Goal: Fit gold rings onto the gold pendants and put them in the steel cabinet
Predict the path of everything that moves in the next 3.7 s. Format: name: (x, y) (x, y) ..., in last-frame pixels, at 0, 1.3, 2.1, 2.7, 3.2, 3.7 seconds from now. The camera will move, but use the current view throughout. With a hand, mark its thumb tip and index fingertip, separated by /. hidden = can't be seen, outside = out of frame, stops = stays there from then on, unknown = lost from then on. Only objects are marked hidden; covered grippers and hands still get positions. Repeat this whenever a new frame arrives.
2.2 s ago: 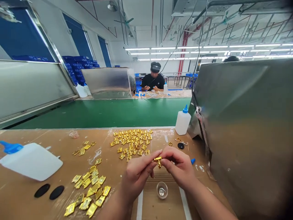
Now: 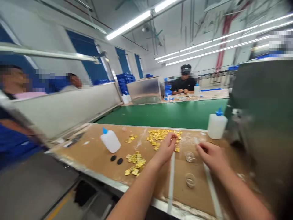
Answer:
gold pendant: hidden hidden (177, 148) (183, 153) stops
thin wooden toothpick: (196, 143) (190, 157) (193, 151) (190, 150) stops
left hand: (174, 140)/(177, 140) (188, 162)/(188, 156) (181, 149)/(183, 145) (188, 157)/(188, 151) stops
right hand: (195, 147)/(199, 153) (193, 158)/(199, 164) (195, 149)/(203, 155) (193, 148)/(201, 157) stops

